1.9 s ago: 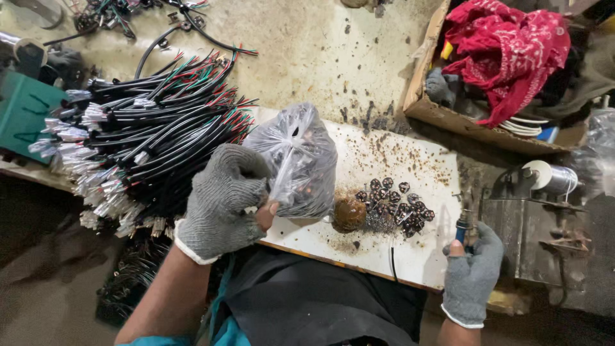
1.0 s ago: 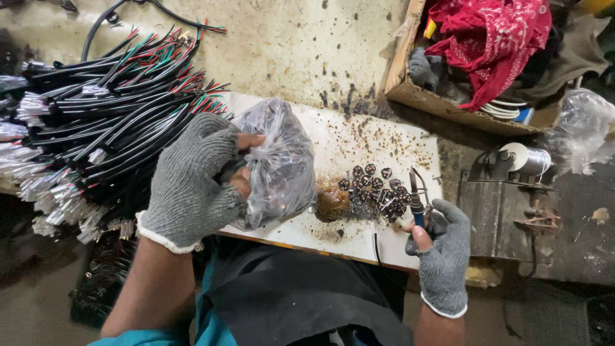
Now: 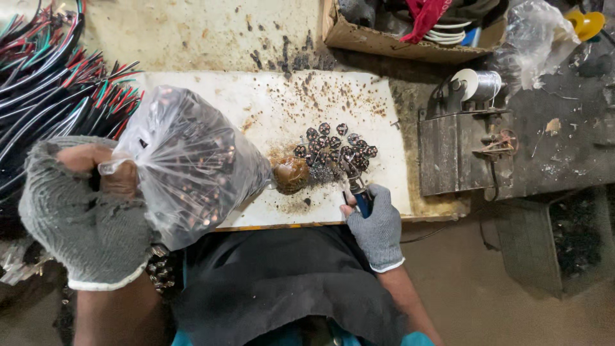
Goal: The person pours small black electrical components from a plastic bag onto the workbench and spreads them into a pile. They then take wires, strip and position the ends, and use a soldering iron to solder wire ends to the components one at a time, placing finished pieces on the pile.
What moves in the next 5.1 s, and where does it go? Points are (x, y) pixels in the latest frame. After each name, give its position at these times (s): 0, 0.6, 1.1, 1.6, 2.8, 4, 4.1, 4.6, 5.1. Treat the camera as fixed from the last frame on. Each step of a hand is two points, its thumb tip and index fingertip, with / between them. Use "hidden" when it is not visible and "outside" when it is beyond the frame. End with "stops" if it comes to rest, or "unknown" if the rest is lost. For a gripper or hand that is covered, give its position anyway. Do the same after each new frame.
clear plastic bag: (190, 163) (172, 149) (173, 157) (197, 171) (247, 169) stops
blue-handled soldering iron: (359, 192) (339, 215) (326, 176) (339, 179) (301, 209) (280, 203) (281, 203) (285, 214) (280, 215)
batch of small black electrical components: (197, 178) (180, 163) (180, 170) (205, 184) (249, 182) (246, 177) (249, 175) (240, 177) (238, 174)
left hand: (126, 165)/(115, 174) (94, 135)/(88, 152) (97, 147)/(92, 164) (156, 175)/(141, 181) (200, 184)/(185, 181) (191, 182)/(185, 179) (196, 182)/(191, 182) (165, 182)/(166, 180) (164, 183)/(168, 179)
right hand: (342, 207)/(367, 189) (334, 233)/(331, 215) (314, 190)/(308, 179) (338, 199)/(341, 181) (308, 238)/(324, 190) (296, 234)/(291, 190) (295, 236)/(290, 190) (296, 245)/(292, 195) (295, 246)/(291, 199)

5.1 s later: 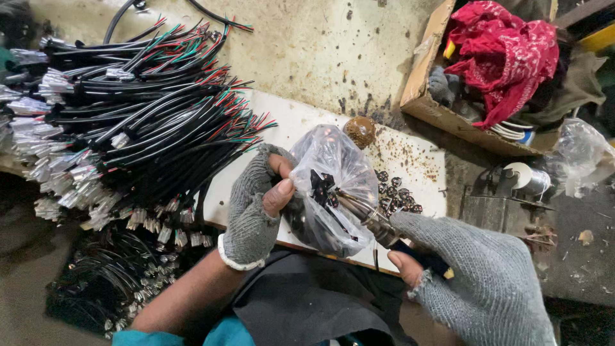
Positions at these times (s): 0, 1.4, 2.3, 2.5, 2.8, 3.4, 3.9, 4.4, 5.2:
clear plastic bag: (333, 189) (336, 191) (326, 186) (325, 187) (324, 186) (329, 192) (329, 192) (320, 185) (307, 179)
blue-handled soldering iron: (387, 234) (399, 225) (340, 231) (339, 233) (344, 238) (362, 281) (465, 277) (362, 261) (347, 254)
batch of small black electrical components: (327, 192) (332, 191) (322, 194) (321, 195) (320, 196) (323, 201) (323, 201) (309, 193) (294, 184)
left hand: (292, 182)/(290, 179) (307, 212)/(320, 194) (274, 215)/(283, 207) (272, 219)/(283, 210) (263, 218)/(273, 210) (243, 216)/(233, 209) (246, 160)/(174, 83) (299, 221)/(294, 159) (283, 202)/(272, 148)
right hand: (394, 263)/(401, 223) (402, 243)/(421, 211) (346, 254)/(346, 219) (349, 259)/(345, 223) (349, 261)/(341, 226) (380, 314)/(370, 274) (439, 273)/(448, 266) (370, 267)/(375, 254) (379, 243)/(390, 235)

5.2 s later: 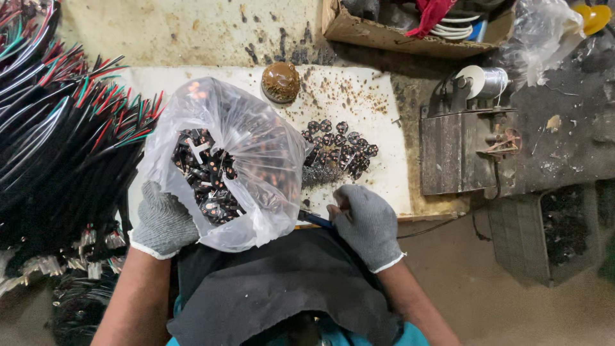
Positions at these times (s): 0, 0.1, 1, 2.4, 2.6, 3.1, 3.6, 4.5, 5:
clear plastic bag: (228, 163) (228, 164) (237, 166) (406, 190) (415, 180) (429, 170) (411, 166) (445, 149) (452, 145)
batch of small black electrical components: (211, 175) (212, 176) (223, 178) (400, 225) (412, 209) (425, 202) (408, 192) (445, 151) (455, 158)
left hand: (212, 196)/(172, 139) (220, 191)/(185, 134) (233, 209)/(193, 129) (394, 210)/(376, 158) (403, 208)/(381, 150) (409, 204)/(384, 141) (401, 175)/(374, 110) (438, 174)/(416, 126) (428, 177)/(413, 129)
right hand: (330, 208)/(339, 196) (329, 213)/(332, 200) (275, 180)/(279, 116) (458, 227)/(411, 190) (483, 211)/(427, 177) (503, 211)/(442, 159) (493, 185)/(433, 163) (513, 192)/(464, 135) (507, 186)/(447, 132)

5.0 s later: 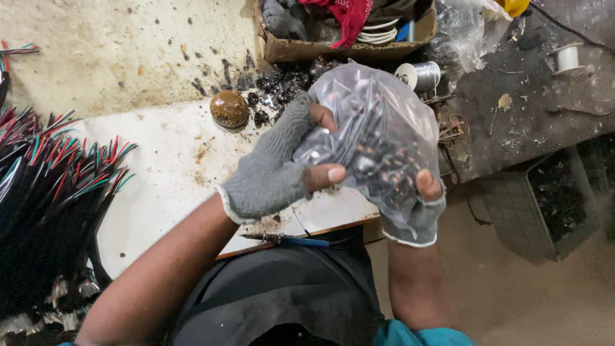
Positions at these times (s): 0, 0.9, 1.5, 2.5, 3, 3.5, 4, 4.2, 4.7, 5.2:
clear plastic bag: (373, 142) (380, 113) (398, 90) (452, 88) (450, 81) (449, 73) (447, 65) (435, 87) (451, 62) (436, 52)
batch of small black electrical components: (375, 154) (366, 112) (368, 130) (366, 127) (364, 126) (363, 126) (361, 125) (360, 131) (364, 129) (361, 134)
left hand: (342, 176)/(329, 134) (377, 195)/(393, 102) (388, 122)/(396, 96) (479, 39)/(497, 13) unknown
right hand: (424, 172)/(376, 130) (456, 132)/(392, 104) (365, 174)/(411, 147) (300, 190)/(309, 155) (300, 186)/(309, 156) (302, 185)/(311, 157) (303, 188)/(312, 157) (305, 188)/(322, 155) (305, 187)/(331, 148) (305, 186)/(318, 149)

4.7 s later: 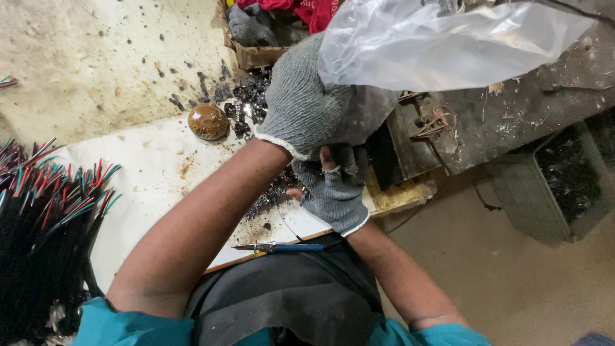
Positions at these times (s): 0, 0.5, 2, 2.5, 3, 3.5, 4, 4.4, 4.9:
clear plastic bag: (413, 58) (397, 49) (369, 96) (369, 97) (358, 115) (364, 108) (365, 102) (367, 50) (379, 89)
batch of small black electrical components: (336, 133) (334, 138) (311, 150) (308, 151) (299, 140) (292, 137) (289, 136) (306, 120) (306, 120)
left hand: (353, 67)/(346, 39) (347, 57)/(339, 38) (355, 117)/(355, 70) (364, 108)/(362, 72) (348, 126)/(352, 90) (363, 115)/(361, 82) (366, 110)/(363, 78) (355, 84)/(344, 58) (368, 116)/(363, 89)
right hand: (289, 194)/(311, 153) (288, 193)/(296, 155) (291, 190)/(316, 150) (286, 183)/(331, 148) (289, 192)/(334, 139) (287, 189)/(337, 149) (285, 189)/(339, 141) (288, 191)/(336, 151) (284, 188)/(333, 139)

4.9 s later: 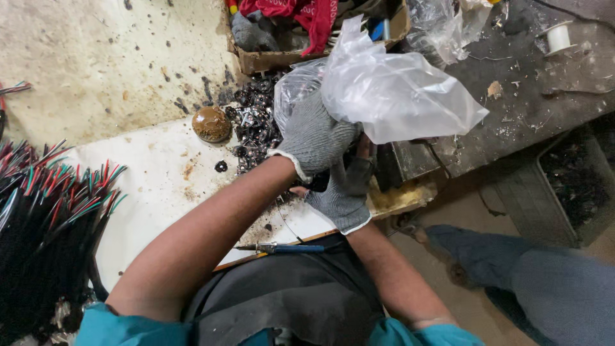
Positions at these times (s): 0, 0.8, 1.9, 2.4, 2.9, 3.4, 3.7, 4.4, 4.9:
clear plastic bag: (375, 91) (288, 59) (285, 17) (286, 15) (279, 10) (272, 5) (284, 20) (288, 34) (287, 37)
left hand: (365, 117)/(360, 92) (258, 57)/(254, 50) (260, 2)/outside (286, 27)/(273, 6) unknown

